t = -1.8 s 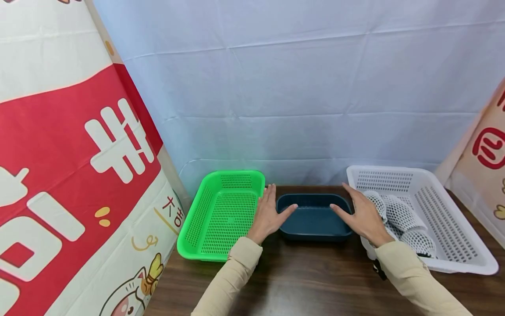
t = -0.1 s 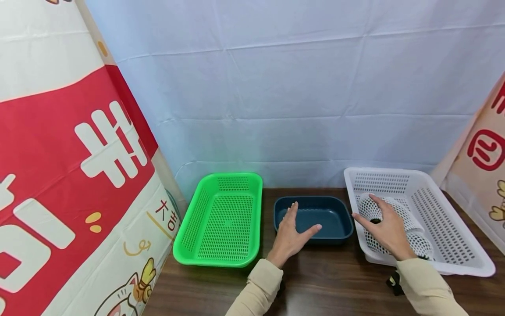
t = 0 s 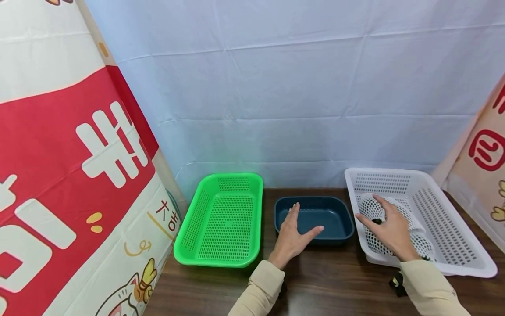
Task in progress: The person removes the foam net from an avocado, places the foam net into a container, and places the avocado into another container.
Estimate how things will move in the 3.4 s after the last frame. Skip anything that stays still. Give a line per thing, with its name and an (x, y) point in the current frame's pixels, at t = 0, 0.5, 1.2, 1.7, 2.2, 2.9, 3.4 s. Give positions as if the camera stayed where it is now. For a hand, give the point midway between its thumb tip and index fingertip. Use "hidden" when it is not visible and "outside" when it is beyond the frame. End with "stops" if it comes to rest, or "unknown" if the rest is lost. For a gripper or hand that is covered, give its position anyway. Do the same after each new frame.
right hand: (372, 204) (380, 207) (387, 211) (389, 214) (392, 218) (391, 225) (390, 231)

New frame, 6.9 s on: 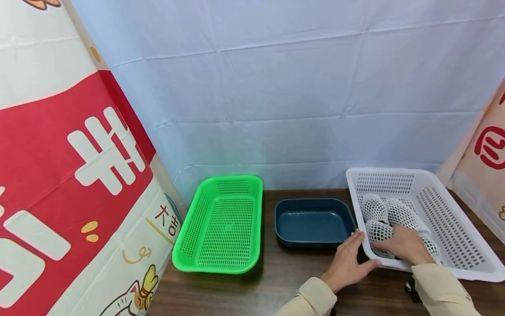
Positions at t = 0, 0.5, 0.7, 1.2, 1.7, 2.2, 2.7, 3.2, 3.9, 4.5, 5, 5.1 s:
white foam net sleeve: (379, 232) (384, 228) (385, 228) (388, 226) (389, 224) (382, 224) (368, 230) (369, 231) (355, 236) (351, 239) (347, 237) (345, 237)
dark avocado: (379, 233) (384, 229) (385, 229) (388, 226) (390, 225) (383, 225) (369, 231) (369, 232) (355, 237) (349, 238) (342, 237) (340, 237)
left hand: (378, 245) (371, 242) (368, 241) (358, 232) (346, 225) (347, 223) (348, 225) (350, 224) (357, 228) (349, 227) (344, 225) (343, 225)
right hand: (389, 243) (395, 234) (396, 234) (401, 231) (401, 229) (392, 230) (378, 234) (377, 233) (363, 237) (357, 230) stops

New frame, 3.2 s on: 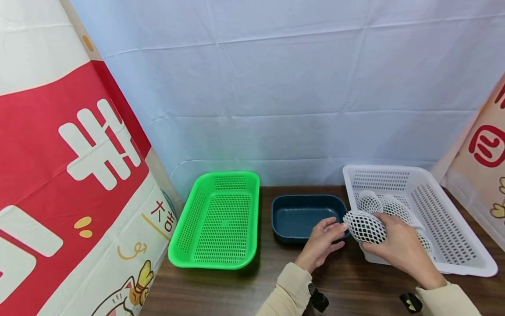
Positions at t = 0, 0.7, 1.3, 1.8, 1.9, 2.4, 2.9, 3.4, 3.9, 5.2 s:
white foam net sleeve: (365, 227) (352, 233) (348, 235) (344, 234) (342, 234) (334, 235) (323, 237) (316, 243) (313, 252) (308, 275)
dark avocado: (365, 228) (352, 234) (345, 234) (338, 233) (336, 233) (329, 234) (319, 237) (312, 243) (308, 252) (304, 275)
left hand: (347, 221) (354, 225) (346, 224) (340, 221) (339, 222) (330, 226) (318, 229) (310, 236) (306, 245) (303, 269)
right hand: (373, 230) (359, 234) (354, 227) (357, 225) (355, 226) (348, 226) (337, 230) (329, 236) (325, 244) (320, 266)

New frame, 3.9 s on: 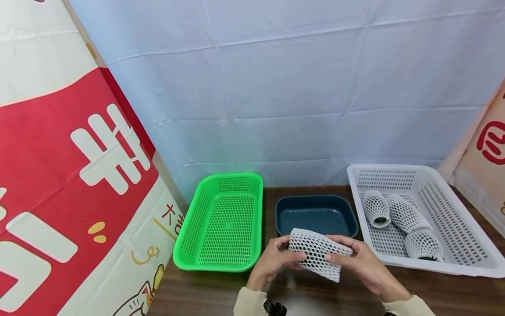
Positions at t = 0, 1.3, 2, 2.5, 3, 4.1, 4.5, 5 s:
white foam net sleeve: (318, 254) (314, 277) (313, 284) (313, 287) (313, 288) (316, 290) (316, 290) (322, 288)
dark avocado: (313, 254) (310, 277) (309, 284) (309, 287) (309, 288) (311, 290) (311, 290) (298, 287)
left hand: (311, 246) (308, 271) (307, 280) (306, 283) stops
right hand: (330, 245) (325, 268) (324, 277) (324, 281) (324, 284) (326, 283) (326, 282) (336, 280)

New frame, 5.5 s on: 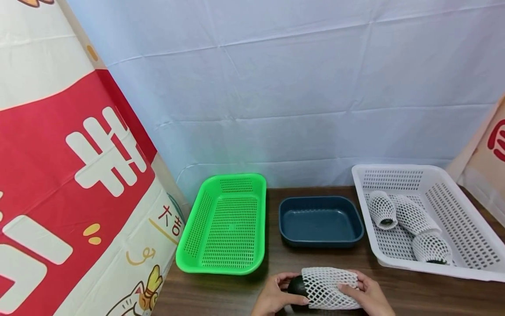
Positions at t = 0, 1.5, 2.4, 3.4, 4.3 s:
white foam net sleeve: (330, 288) (317, 222) (316, 219) (313, 225) (312, 227)
dark avocado: (300, 288) (241, 223) (234, 193) (242, 186) (245, 205)
left hand: (309, 286) (244, 223) (239, 194) (248, 188) (251, 206)
right hand: (346, 278) (335, 213) (328, 212) (325, 221) (325, 225)

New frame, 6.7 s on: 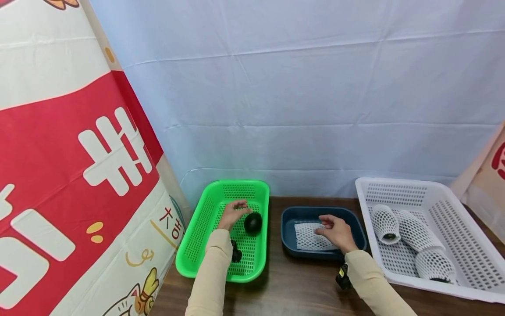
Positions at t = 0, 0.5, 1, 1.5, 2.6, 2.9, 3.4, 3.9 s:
left hand: (256, 205) (263, 204) (274, 203) (285, 203) (309, 211) (319, 217) (334, 226) (344, 232)
right hand: (323, 225) (323, 223) (321, 222) (325, 221) (340, 221) (348, 219) (363, 220) (376, 220)

